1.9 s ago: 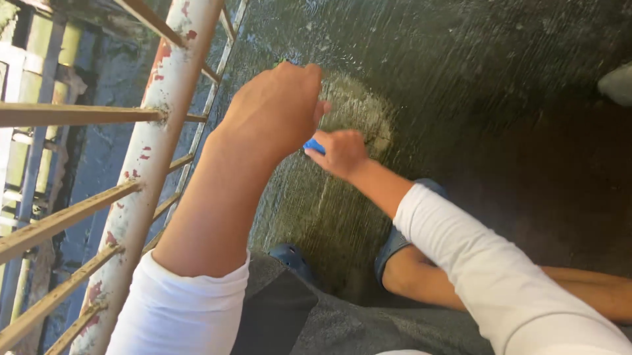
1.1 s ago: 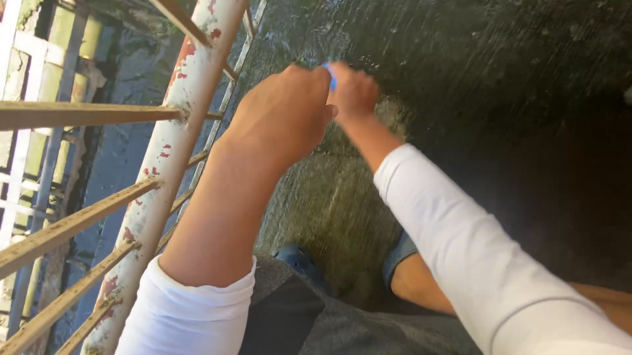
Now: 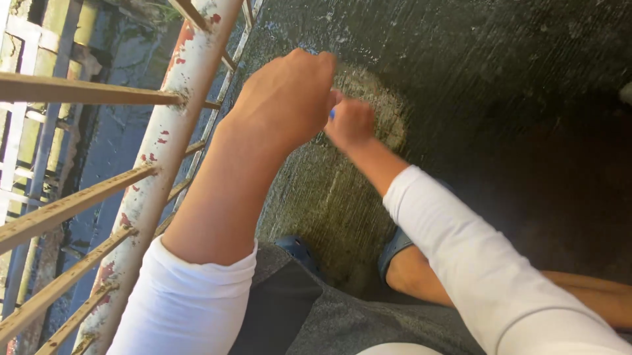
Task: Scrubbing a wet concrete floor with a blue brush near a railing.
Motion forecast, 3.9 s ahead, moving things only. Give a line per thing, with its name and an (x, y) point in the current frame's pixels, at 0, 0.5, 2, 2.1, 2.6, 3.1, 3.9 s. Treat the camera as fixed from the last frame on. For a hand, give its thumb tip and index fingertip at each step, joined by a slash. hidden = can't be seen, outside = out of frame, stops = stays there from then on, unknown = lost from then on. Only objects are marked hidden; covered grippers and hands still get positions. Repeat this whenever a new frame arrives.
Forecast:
blue scrub brush: (332, 114) (330, 116) (307, 159) (313, 159) (341, 164) (335, 60) (315, 144)
right hand: (324, 103)/(335, 113) (325, 111)/(329, 102) (302, 164)/(305, 148) (269, 139)/(278, 112) (338, 173)/(336, 153) (322, 75)/(328, 64) (309, 140)/(319, 132)

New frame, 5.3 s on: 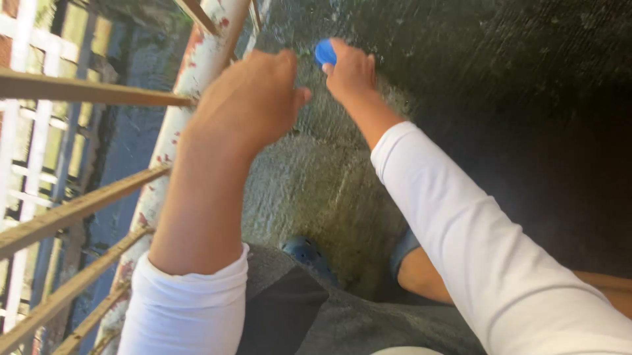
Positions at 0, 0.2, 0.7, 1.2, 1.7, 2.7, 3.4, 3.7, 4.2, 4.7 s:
blue scrub brush: (327, 54) (305, 118) (311, 102) (311, 112) (308, 114) hidden hidden hidden (327, 108) (325, 97)
left hand: (306, 95)/(283, 82) (304, 92)/(279, 81) (304, 92)/(280, 81) (307, 91)/(284, 80) (303, 94)/(281, 83) (304, 93)/(283, 75) (304, 95)/(284, 81) (305, 93)/(283, 81) (331, 114)/(319, 104) (337, 109)/(318, 96)
right hand: (322, 71)/(326, 46) (304, 130)/(300, 101) (310, 112)/(310, 84) (299, 114)/(300, 103) (304, 121)/(310, 114) (294, 114)/(300, 112) (295, 110)/(290, 92) (296, 117)/(299, 109) (323, 113)/(323, 98) (330, 116)/(323, 102)

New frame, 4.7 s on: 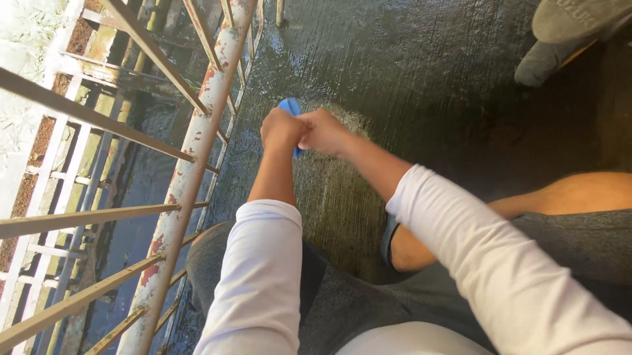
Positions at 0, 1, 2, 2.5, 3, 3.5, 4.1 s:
blue scrub brush: (292, 123) (285, 116) (299, 60) (290, 87) (286, 111) (287, 88) (280, 66)
left hand: (303, 132)/(288, 124) (290, 114)/(281, 120) (300, 60)/(294, 62) (291, 87)/(287, 89) (286, 109)/(282, 114) (287, 87)/(282, 88) (278, 63)/(273, 67)
right hand: (297, 136)/(291, 126) (366, 102)/(347, 100) (375, 72)/(359, 68) (358, 74)/(341, 71) (365, 67)/(349, 62) (372, 70)/(358, 67) (379, 71)/(363, 66)

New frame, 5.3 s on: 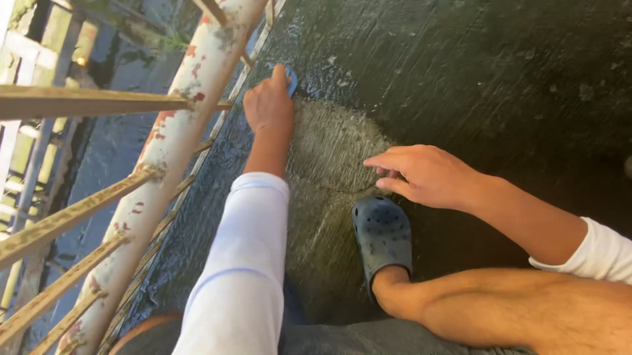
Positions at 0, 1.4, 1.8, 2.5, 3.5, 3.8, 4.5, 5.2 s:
blue scrub brush: (288, 83) (278, 85) (249, 130) (248, 124) (267, 113) (275, 155) (246, 141) (274, 132)
left hand: (287, 78)/(280, 80) (276, 78)/(270, 83) (250, 126)/(241, 132) (252, 121)/(245, 128) (268, 111)/(263, 115) (276, 150)/(269, 156) (250, 141)/(246, 142) (270, 137)/(264, 137)
right hand: (382, 186)/(365, 164) (379, 189)/(365, 163) (368, 181)/(353, 157) (374, 182)/(358, 162) (370, 198)/(349, 175) (366, 189)/(349, 169) (373, 187)/(352, 164) (369, 185)/(352, 164)

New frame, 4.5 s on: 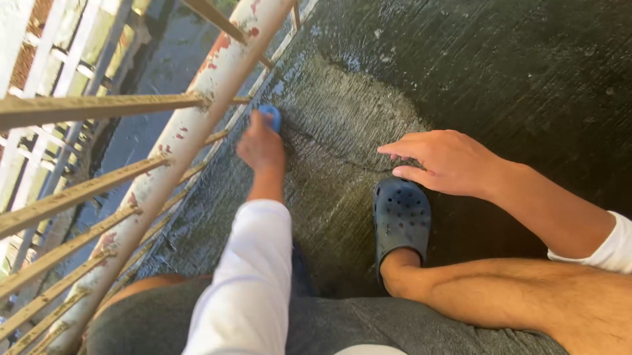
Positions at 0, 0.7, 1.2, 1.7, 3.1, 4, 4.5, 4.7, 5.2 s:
blue scrub brush: (269, 120) (297, 115) (325, 96) (331, 158) (276, 202) (275, 174) (229, 252) (275, 148) (244, 199)
left hand: (273, 121)/(268, 121) (292, 119)/(286, 119) (317, 90)/(315, 90) (337, 159)/(324, 162) (275, 204)/(276, 208) (200, 263)/(192, 251) (176, 259)/(173, 246) (168, 259)/(165, 247) (143, 266)/(156, 254)
right hand: (397, 173)/(377, 149) (392, 171)/(377, 150) (396, 185)/(377, 162) (382, 172)/(365, 152) (327, 213)/(294, 193) (273, 183)/(281, 169) (238, 258)/(236, 248) (266, 167)/(276, 153) (202, 219)/(205, 200)

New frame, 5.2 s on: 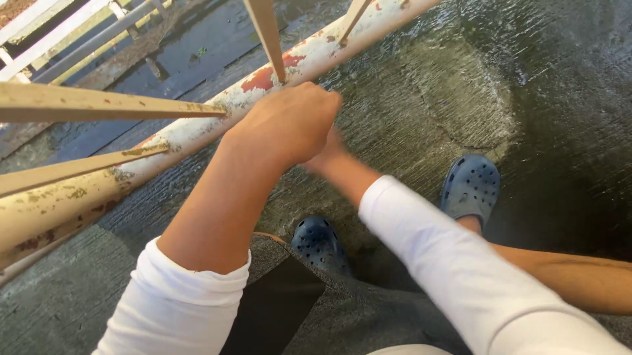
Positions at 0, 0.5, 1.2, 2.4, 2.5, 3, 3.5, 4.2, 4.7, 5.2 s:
blue scrub brush: (343, 133) (287, 161) hidden (355, 118) (351, 114) (356, 97) (369, 84) (387, 68) (388, 66) (357, 101)
left hand: (308, 121)/(320, 118) (304, 114)/(316, 107) (302, 116)/(319, 103) (300, 113)/(319, 104) (303, 112)/(318, 105) (308, 111)/(327, 104) (319, 114)/(330, 104) (321, 113)/(346, 101) (326, 114)/(342, 110) (332, 114)/(352, 105)
right hand: (294, 131)/(303, 116) (292, 165)/(291, 153) (261, 176)/(251, 160) (345, 121)/(371, 110) (345, 131)/(361, 109) (351, 114)/(358, 80) (285, 141)/(299, 102) (380, 97)/(384, 68) (382, 83)/(396, 62) (360, 119)/(363, 90)

